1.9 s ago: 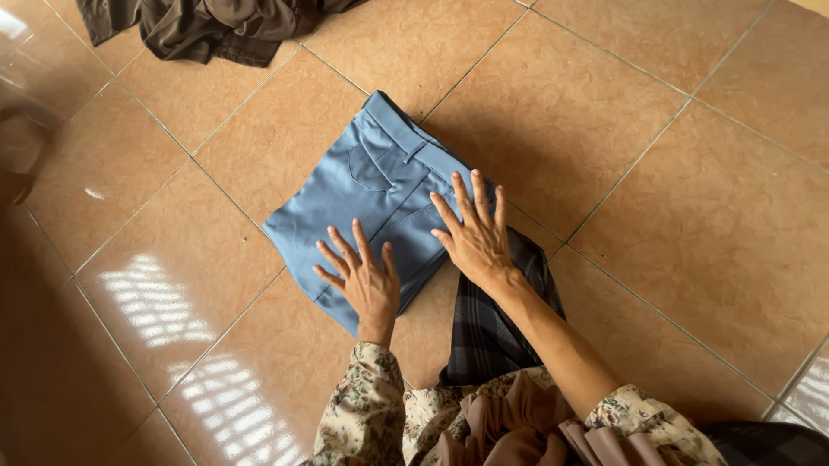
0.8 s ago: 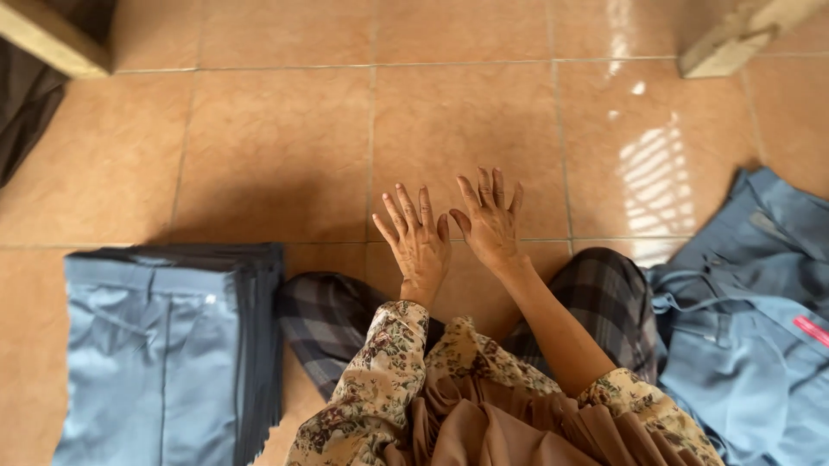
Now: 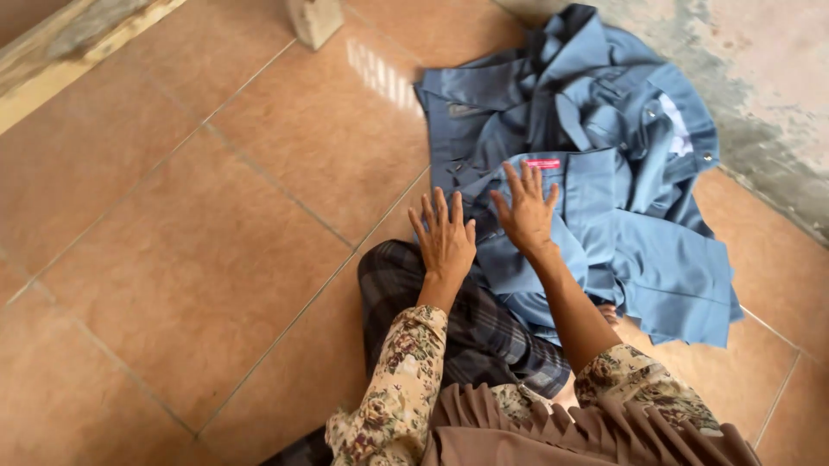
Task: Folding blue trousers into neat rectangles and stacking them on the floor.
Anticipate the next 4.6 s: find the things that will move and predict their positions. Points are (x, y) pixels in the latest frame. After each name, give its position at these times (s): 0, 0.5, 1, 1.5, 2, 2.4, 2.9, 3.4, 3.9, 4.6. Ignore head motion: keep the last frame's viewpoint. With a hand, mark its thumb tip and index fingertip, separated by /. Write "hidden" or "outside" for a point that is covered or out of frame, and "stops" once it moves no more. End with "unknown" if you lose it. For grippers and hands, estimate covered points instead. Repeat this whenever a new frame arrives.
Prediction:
blue trousers: (589, 246) (585, 247) (607, 251) (553, 258) (431, 250) (377, 257) (286, 302) (266, 320) (183, 394) (175, 418)
left hand: (472, 221)/(455, 192) (498, 222)/(487, 197) (457, 174)/(451, 152) (376, 203)/(382, 216) (194, 346)/(211, 347) (211, 362)/(226, 371) outside (201, 391)/(244, 397) outside (271, 430)/(235, 408)
right hand: (492, 195)/(505, 165) (590, 181)/(587, 171) (461, 217)/(469, 211) (412, 262)/(401, 241) (371, 299)/(366, 296) (326, 332)/(326, 328) (293, 373)/(289, 375) (274, 380)/(272, 381) (300, 359)/(293, 360) (306, 317)/(292, 320)

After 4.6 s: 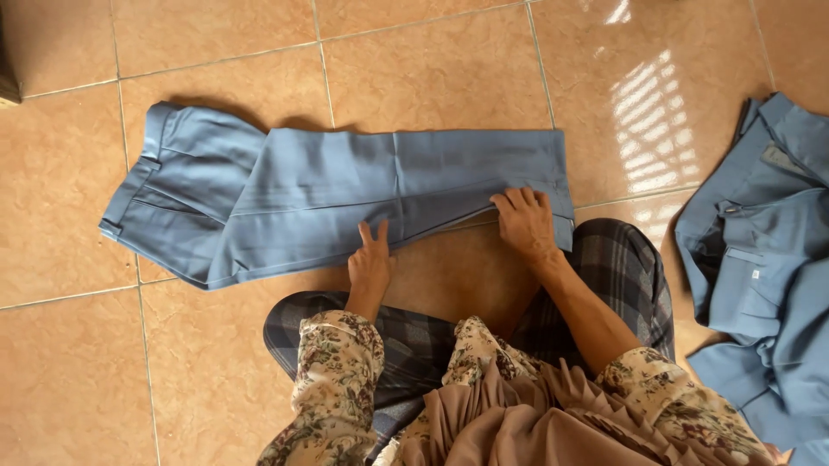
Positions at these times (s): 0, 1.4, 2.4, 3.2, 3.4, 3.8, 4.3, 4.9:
blue trousers: (350, 194) (343, 184) (346, 178) (352, 188) (352, 188) (400, 185) (387, 185) (364, 188)
left hand: (392, 261)/(383, 223) (364, 249)/(359, 234) (361, 238)/(359, 234) (389, 247)/(374, 232) (388, 232)/(372, 211) (452, 230)/(438, 198) (442, 200)/(449, 199) (375, 226)/(363, 203)
right hand: (504, 204)/(494, 197) (544, 187)/(565, 163) (563, 189)/(568, 170) (546, 182)/(579, 165) (541, 185)/(566, 179) (632, 140)/(624, 121) (460, 160)/(473, 124) (521, 198)/(541, 175)

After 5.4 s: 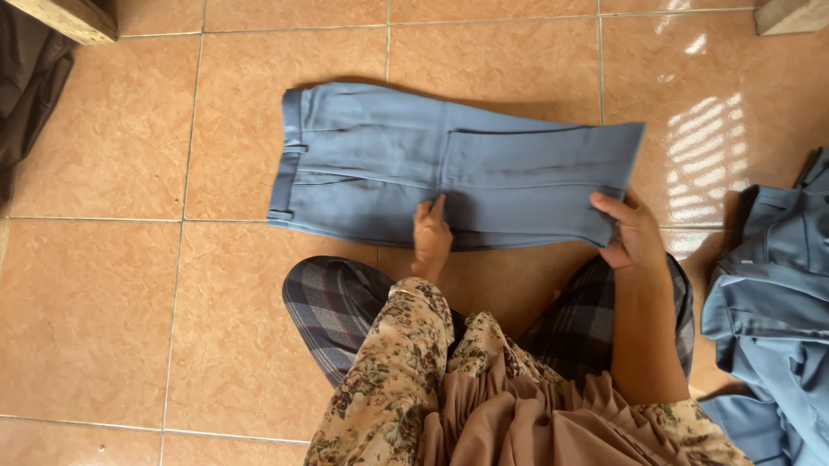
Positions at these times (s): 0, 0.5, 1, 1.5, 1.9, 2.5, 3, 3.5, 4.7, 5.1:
blue trousers: (447, 171) (483, 180) (465, 179) (477, 177) (459, 188) (447, 167) (463, 175) (455, 200) (229, 341) (243, 335)
left hand: (443, 222)/(444, 198) (537, 267)/(520, 255) (502, 286)/(507, 272) (415, 213)/(383, 201) (416, 220)/(412, 224) (496, 170)/(480, 142) (461, 229)/(438, 247) (458, 267)/(433, 266) (254, 407)/(225, 419) (264, 398)/(234, 412)
right hand: (596, 201)/(606, 174) (486, 169)/(493, 124) (470, 234)/(484, 202) (475, 252)/(497, 206) (470, 272)/(482, 211) (475, 240)/(483, 227) (489, 232)/(497, 230) (528, 166)/(547, 185) (264, 295)/(285, 267) (289, 290)/(307, 262)

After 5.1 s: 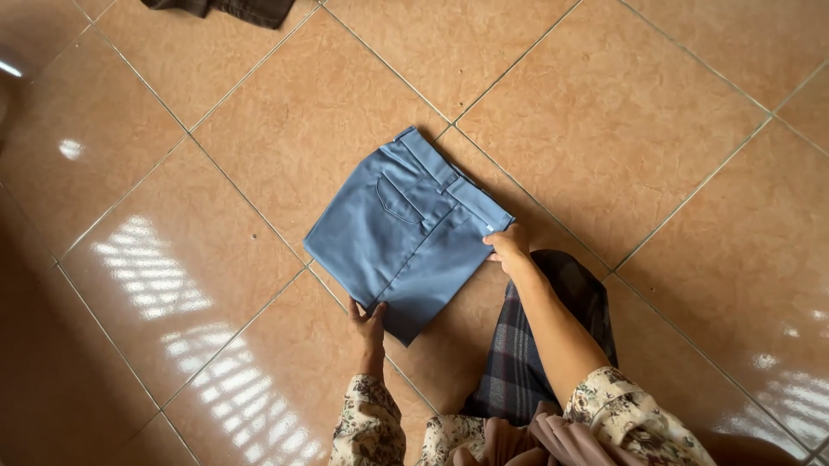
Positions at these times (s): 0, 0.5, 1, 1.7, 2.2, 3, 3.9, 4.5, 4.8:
blue trousers: (405, 236) (539, 256) stops
left hand: (383, 296)/(352, 286) (428, 241)/(400, 221) (533, 215)/(514, 186) (661, 266)/(649, 236) (760, 325)/(766, 293) outside outside outside outside
right hand: (483, 238)/(507, 226) (492, 227)/(505, 191) (572, 226)/(597, 195) (695, 289)/(732, 272) (803, 356)/outside outside outside outside outside

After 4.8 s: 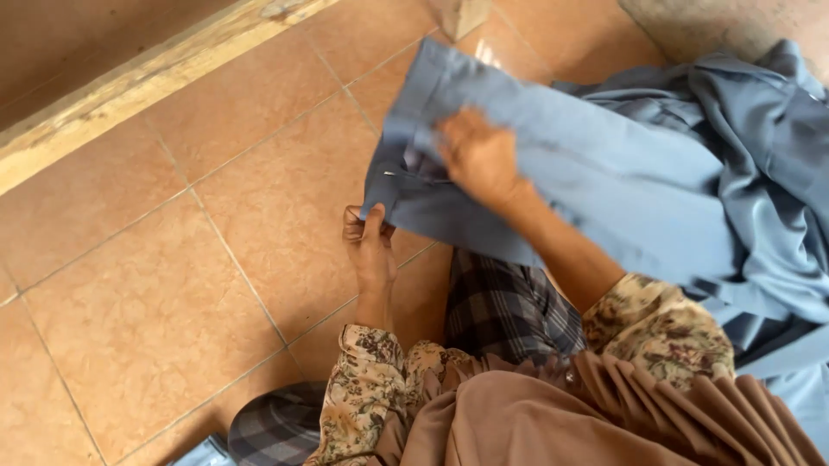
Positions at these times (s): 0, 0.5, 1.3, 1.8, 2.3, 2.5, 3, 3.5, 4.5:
blue trousers: (583, 181) (556, 220) (426, 226) (396, 241) (338, 275) (295, 296) (281, 294) (240, 307) (267, 308)
left hand: (382, 208)/(373, 225) (372, 239)/(359, 254) (246, 326)/(223, 338) (320, 294)/(328, 311) (244, 350)/(211, 356) (236, 388)/(211, 381) (295, 318)/(308, 325) (165, 349)/(196, 349) (245, 387)/(245, 406)
right hand: (440, 140)/(442, 127) (383, 272)/(386, 257) (390, 287)/(364, 267) (353, 310)/(328, 296) (397, 299)/(371, 287) (395, 306)/(372, 289) (386, 281)/(376, 282) (415, 239)/(403, 230) (447, 256)/(427, 254)

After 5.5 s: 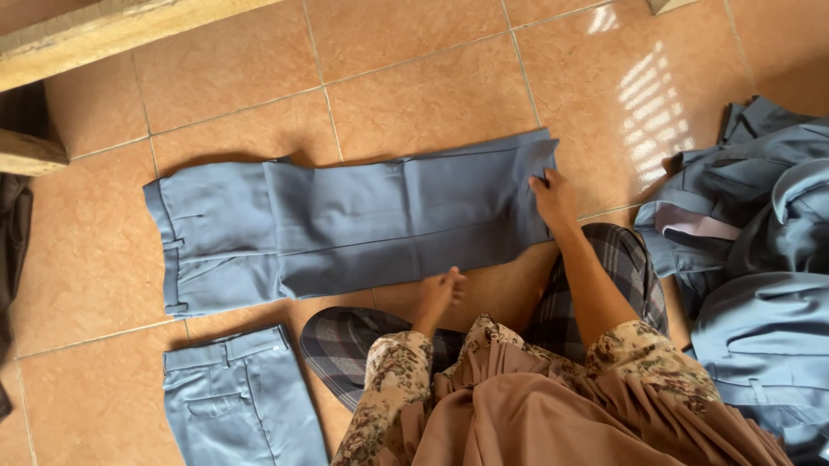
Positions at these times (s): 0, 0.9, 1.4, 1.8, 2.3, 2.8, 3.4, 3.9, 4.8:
blue trousers: (360, 224) (361, 225) (361, 226) (357, 227) (398, 225) (372, 232) (370, 234) (419, 218) (427, 233)
left hand: (453, 271)/(458, 279) (358, 257)/(347, 261) (373, 272)/(343, 292) (421, 267)/(401, 242) (463, 286)/(451, 251) (527, 317)/(524, 294) (399, 282)/(380, 262) (447, 285)/(437, 254) (404, 273)/(397, 284)
right hand: (533, 181)/(540, 183) (546, 189)/(552, 180) (537, 187)/(561, 174) (529, 186)/(544, 181) (627, 184)/(621, 181) (439, 207)/(450, 178) (509, 257)/(528, 234) (550, 243)/(553, 214) (463, 282)/(465, 256)

